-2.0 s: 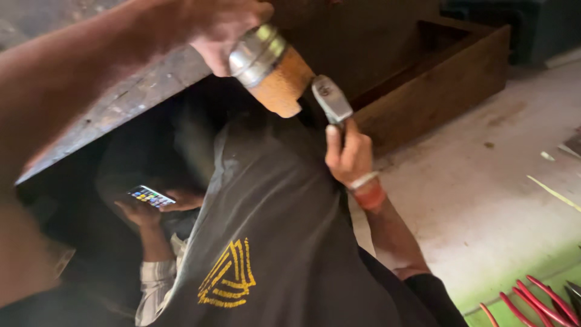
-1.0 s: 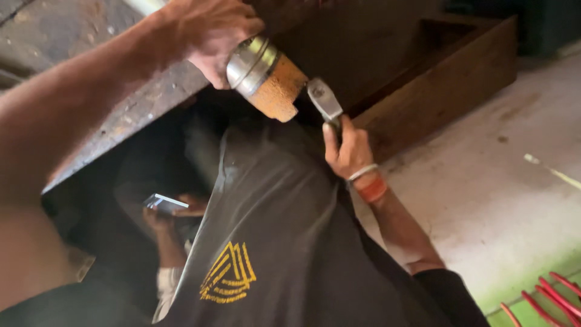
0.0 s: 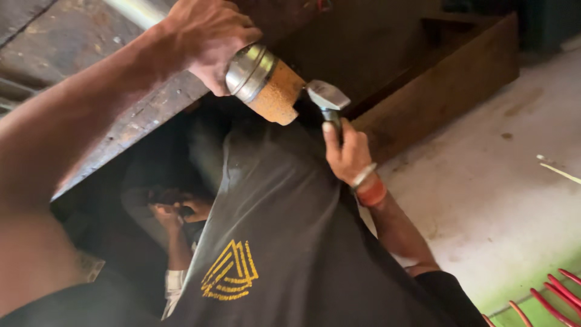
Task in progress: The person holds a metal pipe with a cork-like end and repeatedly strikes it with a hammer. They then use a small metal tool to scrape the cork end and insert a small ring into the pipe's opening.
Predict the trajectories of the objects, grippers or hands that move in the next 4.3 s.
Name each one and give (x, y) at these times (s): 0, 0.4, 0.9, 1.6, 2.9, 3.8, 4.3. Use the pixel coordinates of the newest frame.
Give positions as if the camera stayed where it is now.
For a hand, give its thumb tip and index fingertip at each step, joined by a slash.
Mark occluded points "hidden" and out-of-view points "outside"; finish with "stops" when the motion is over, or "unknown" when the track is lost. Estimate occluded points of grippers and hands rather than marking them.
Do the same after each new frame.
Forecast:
steel pipe with rusty cork-like end: (250, 70) (249, 70) (249, 71) (249, 70) (251, 69) (238, 72) (246, 59)
steel-headed hammer: (330, 107) (337, 102) (377, 125) (364, 120) (362, 123) (362, 93) (341, 72)
left hand: (215, 89)/(242, 37) (216, 91)/(239, 40) (221, 94)/(247, 37) (218, 92)/(244, 39) (219, 93)/(246, 40) (215, 92)/(247, 30) (217, 65)/(250, 29)
right hand: (331, 129)/(339, 122) (340, 125)/(340, 130) (346, 132)/(345, 132) (345, 128)/(344, 134) (341, 128)/(341, 128) (349, 109)/(355, 120) (338, 100)/(336, 101)

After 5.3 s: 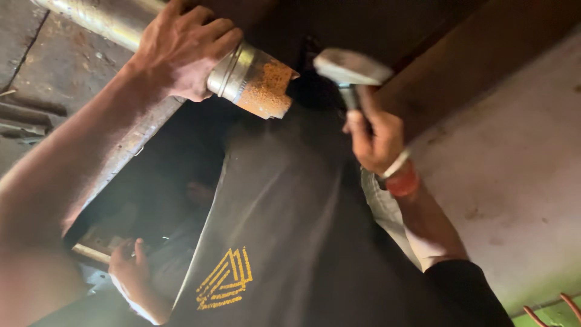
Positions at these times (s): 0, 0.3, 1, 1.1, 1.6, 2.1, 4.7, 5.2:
steel-headed hammer: (349, 86) (331, 87) (336, 84) (366, 85) (325, 77) (368, 75) (356, 29) (327, 38)
left hand: (206, 81)/(230, 34) (201, 80)/(230, 32) (211, 88)/(238, 28) (210, 88)/(237, 28) (207, 89)/(234, 28) (209, 81)/(233, 22) unknown
right hand: (349, 109)/(358, 75) (339, 113)/(343, 80) (342, 109)/(353, 74) (347, 109)/(360, 72) (339, 108)/(341, 79) (346, 102)/(357, 66) (371, 68)/(363, 27) (363, 65)/(356, 22)

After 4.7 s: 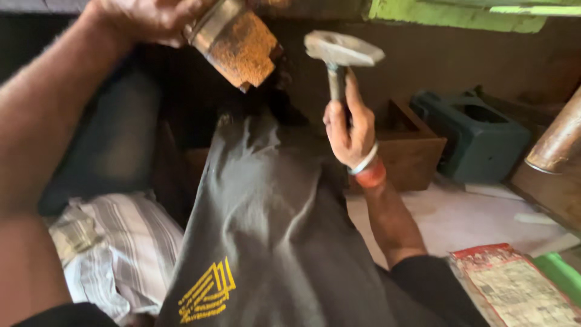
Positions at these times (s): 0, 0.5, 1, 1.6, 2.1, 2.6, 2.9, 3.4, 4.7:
steel pipe with rusty cork-like end: hidden (216, 14) (219, 18) (222, 23) (229, 14) (247, 12) (232, 35) (225, 25) (216, 26)
steel-headed hammer: (337, 69) (313, 58) (303, 69) (359, 75) (323, 92) (321, 108) (311, 109) (289, 95) (334, 111)
right hand: (330, 106)/(342, 72) (327, 99)/(341, 63) (315, 100)/(322, 64) (332, 105)/(338, 85) (320, 121)/(333, 92) (309, 133)/(329, 108) (302, 131)/(321, 108) (300, 126)/(311, 100) (319, 129)/(339, 108)

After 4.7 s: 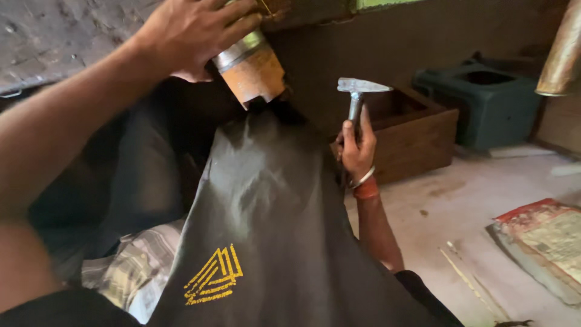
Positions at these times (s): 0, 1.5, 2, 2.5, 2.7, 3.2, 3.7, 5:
steel pipe with rusty cork-like end: (240, 51) (256, 43) (255, 47) (256, 48) (254, 45) (233, 55) hidden (244, 61)
steel-headed hammer: (356, 103) (331, 104) (317, 104) (317, 116) (325, 111) (349, 116) (336, 118) (329, 126)
left hand: (215, 59)/(255, 17) (216, 62)/(267, 33) (223, 56)/(275, 27) (224, 52)/(277, 22) (225, 53)/(278, 22) (223, 67)/(240, 30) unknown
right hand: (346, 122)/(360, 100) (335, 133)/(342, 110) (325, 134)/(330, 108) (324, 140)/(324, 126) (325, 136)/(326, 122) (344, 135)/(356, 118) (333, 138)/(342, 118) (326, 144)/(337, 128)

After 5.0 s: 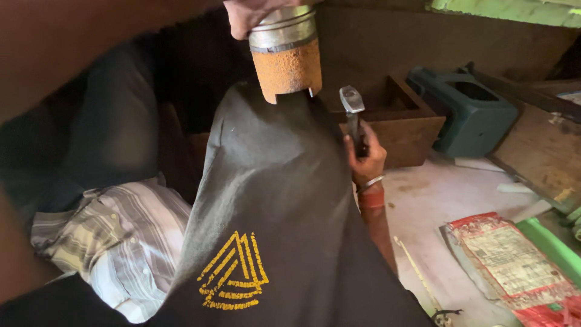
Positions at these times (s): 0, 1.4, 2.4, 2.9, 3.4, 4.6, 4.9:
steel pipe with rusty cork-like end: (282, 30) (303, 20) (312, 16) (317, 14) hidden (282, 17) (294, 18)
steel-headed hammer: (353, 118) (408, 126) (389, 126) (396, 112) (366, 99) (373, 104) (409, 111)
left hand: (264, 40)/(305, 24) (269, 7)/outside unknown
right hand: (347, 137)/(361, 122) (377, 128)/(403, 110) (368, 126)/(388, 107) (379, 135)/(402, 114) (366, 127)/(380, 102) (363, 123)/(383, 98) (389, 131)/(418, 107)

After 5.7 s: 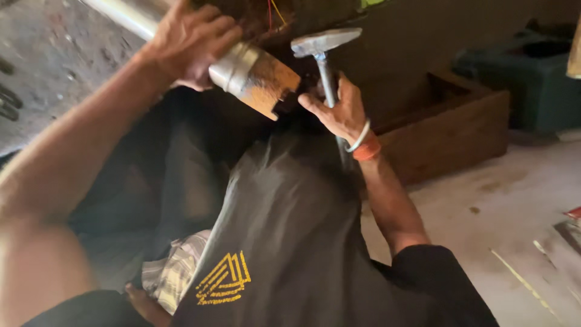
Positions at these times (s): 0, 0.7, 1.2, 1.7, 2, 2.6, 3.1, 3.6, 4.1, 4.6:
steel pipe with rusty cork-like end: (232, 66) (240, 61) (231, 64) (233, 66) (236, 66) (236, 61) (238, 70) (233, 70) (236, 59) (245, 64)
steel-headed hammer: (324, 67) (334, 106) (329, 128) (317, 103) (315, 103) (319, 107) (319, 109) (305, 99) (362, 108) (342, 109)
left hand: (206, 84)/(235, 31) (221, 83)/(250, 26) (208, 81)/(245, 33) (209, 83)/(245, 38) (210, 83)/(250, 34) (208, 87)/(247, 42) (208, 86)/(248, 42) (209, 94)/(249, 43) (227, 91)/(245, 35) (232, 84)/(269, 41)
right hand: (303, 101)/(320, 90) (332, 130)/(339, 111) (321, 135)/(322, 120) (320, 126)/(327, 107) (321, 126)/(328, 105) (319, 129)/(323, 111) (316, 124)/(324, 103) (317, 123)/(315, 100) (354, 128)/(369, 105) (339, 131)/(345, 117)

